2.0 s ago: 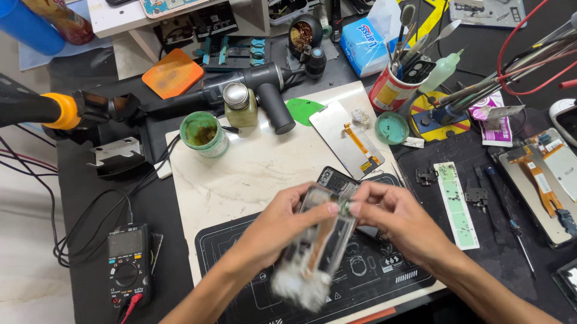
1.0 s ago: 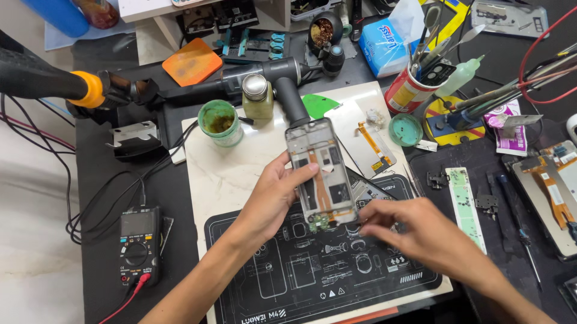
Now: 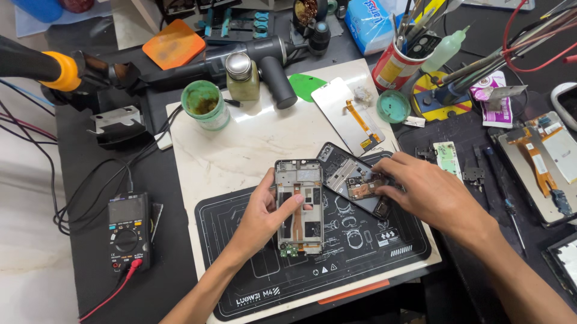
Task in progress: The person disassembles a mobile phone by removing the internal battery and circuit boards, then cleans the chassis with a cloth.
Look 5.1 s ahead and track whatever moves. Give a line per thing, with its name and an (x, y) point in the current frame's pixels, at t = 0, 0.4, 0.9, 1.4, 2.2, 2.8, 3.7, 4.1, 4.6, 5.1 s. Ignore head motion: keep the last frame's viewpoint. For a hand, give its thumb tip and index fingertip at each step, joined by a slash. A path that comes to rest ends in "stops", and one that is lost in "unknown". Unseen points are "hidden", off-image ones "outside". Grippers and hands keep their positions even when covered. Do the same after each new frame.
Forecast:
phone chassis frame with copper strip: (299, 207) (300, 207) (301, 207) (300, 206) (307, 219) stops
phone circuit board with copper foil: (365, 188) (364, 189) (364, 189) (364, 188) (333, 166) (321, 182) (314, 188) (321, 177) (345, 218) (353, 258)
left hand: (301, 197)/(300, 171) (299, 198)/(300, 171) (298, 198)/(300, 171) (297, 197)/(299, 171) (307, 208)/(315, 186) (306, 208)/(314, 183) (307, 208)/(314, 189) (306, 209)/(313, 185) (307, 210)/(313, 192) (308, 210)/(314, 191)
right hand: (375, 194)/(376, 169) (374, 194)/(377, 168) (373, 197)/(378, 168) (372, 200)/(375, 172) (356, 167)/(352, 159) (345, 178)/(341, 173) (337, 183)/(333, 178) (342, 173)/(339, 169) (371, 205)/(368, 204) (382, 241)/(385, 233)

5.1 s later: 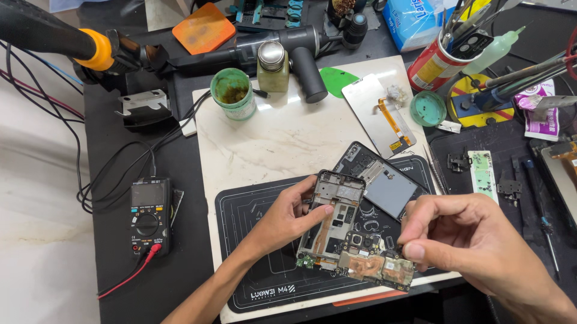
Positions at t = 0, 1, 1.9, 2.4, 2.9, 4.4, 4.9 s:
phone chassis frame with copper strip: (331, 221) (328, 223) (328, 225) (332, 229) stops
phone circuit board with copper foil: (377, 265) (344, 179) (336, 192) (337, 194) (335, 200) (334, 201) (331, 194)
left hand: (332, 210)/(338, 191) (329, 211)/(338, 188) (328, 217)/(331, 197) (325, 203)/(331, 205) (322, 206)/(326, 215) (320, 202)/(322, 217) (314, 198)/(327, 198)
right hand: (410, 250)/(413, 242) (370, 176)/(366, 172) (360, 186)/(355, 182) (357, 187)/(354, 181) (355, 193)/(361, 188) (354, 194)/(359, 193) (345, 217)/(348, 183)

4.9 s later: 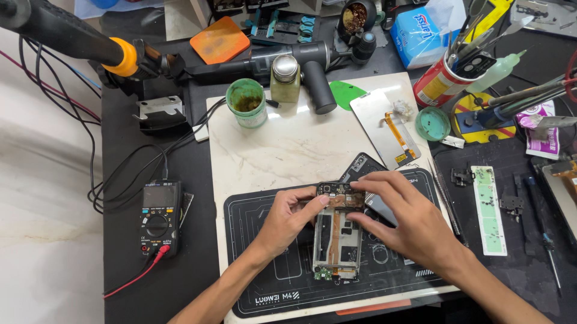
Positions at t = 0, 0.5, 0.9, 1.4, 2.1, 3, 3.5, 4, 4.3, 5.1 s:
left hand: (325, 200)/(337, 201) (335, 206)/(339, 195) (339, 212)/(338, 194) (336, 210)/(339, 199) (323, 198)/(337, 197) (332, 203)/(341, 200) (337, 213)/(344, 198) (339, 211)/(345, 204) (340, 211)/(346, 204) (333, 208)/(339, 195)
right hand: (355, 219)/(359, 186) (355, 221)/(349, 193) (356, 222)/(342, 194) (359, 227)/(341, 194) (364, 226)/(339, 195) (357, 206)/(360, 207) (356, 205)/(361, 206) (355, 208)/(358, 210) (354, 208)/(358, 208) (366, 204)/(353, 188)

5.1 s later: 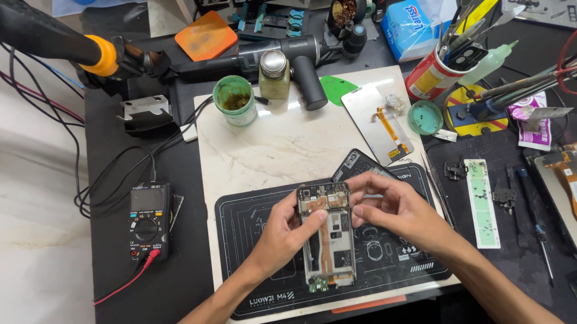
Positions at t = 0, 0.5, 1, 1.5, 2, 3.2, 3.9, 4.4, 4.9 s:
phone chassis frame with copper strip: (326, 236) (327, 245) stops
phone circuit board with copper foil: (324, 201) (327, 211) (329, 213) (330, 211) (330, 214) (325, 210) stops
left hand: (324, 214)/(329, 201) (325, 226)/(332, 212) (327, 227)/(336, 213) (328, 226)/(336, 212) (330, 229)/(339, 212) (329, 225)/(330, 212) (323, 223)/(327, 205) (325, 223)/(329, 207) (326, 225)/(331, 210)
right hand: (357, 210)/(344, 193) (363, 226)/(348, 207) (372, 217)/(359, 207) (371, 221)/(369, 212) (368, 221)/(362, 211) (356, 214)/(347, 202) (361, 215)/(352, 204) (366, 218)/(357, 210) (361, 216)/(354, 208)

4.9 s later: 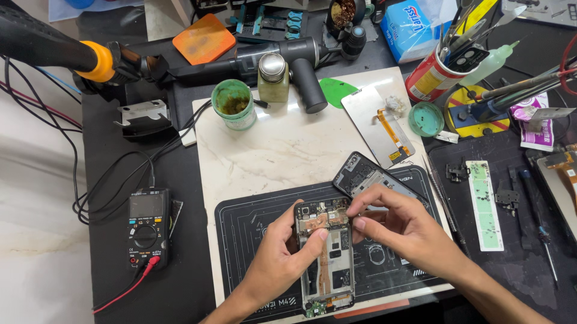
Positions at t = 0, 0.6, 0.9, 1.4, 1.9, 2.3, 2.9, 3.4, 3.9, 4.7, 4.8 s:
phone circuit board with copper foil: (324, 218) (325, 222) (325, 222) (325, 221) (325, 221) (318, 215) (321, 215) (326, 220) (327, 228) (333, 243) (333, 243)
left hand: (325, 234)/(329, 219) (328, 238)/(331, 222) (329, 238)/(332, 225) (328, 237)/(332, 223) (328, 237)/(331, 223) (317, 230)/(325, 208) (320, 232)/(327, 212) (326, 234)/(332, 222) (328, 244)/(327, 238) (332, 260)/(328, 249) (332, 261)/(329, 249)
right hand: (360, 225)/(353, 216) (360, 228)/(356, 215) (359, 229)/(359, 217) (358, 230)/(357, 217) (353, 227)/(350, 199) (360, 242)/(345, 198) (358, 242)/(347, 200) (356, 233)/(352, 208) (360, 230)/(355, 214) (365, 238)/(362, 225) (366, 239)/(362, 225)

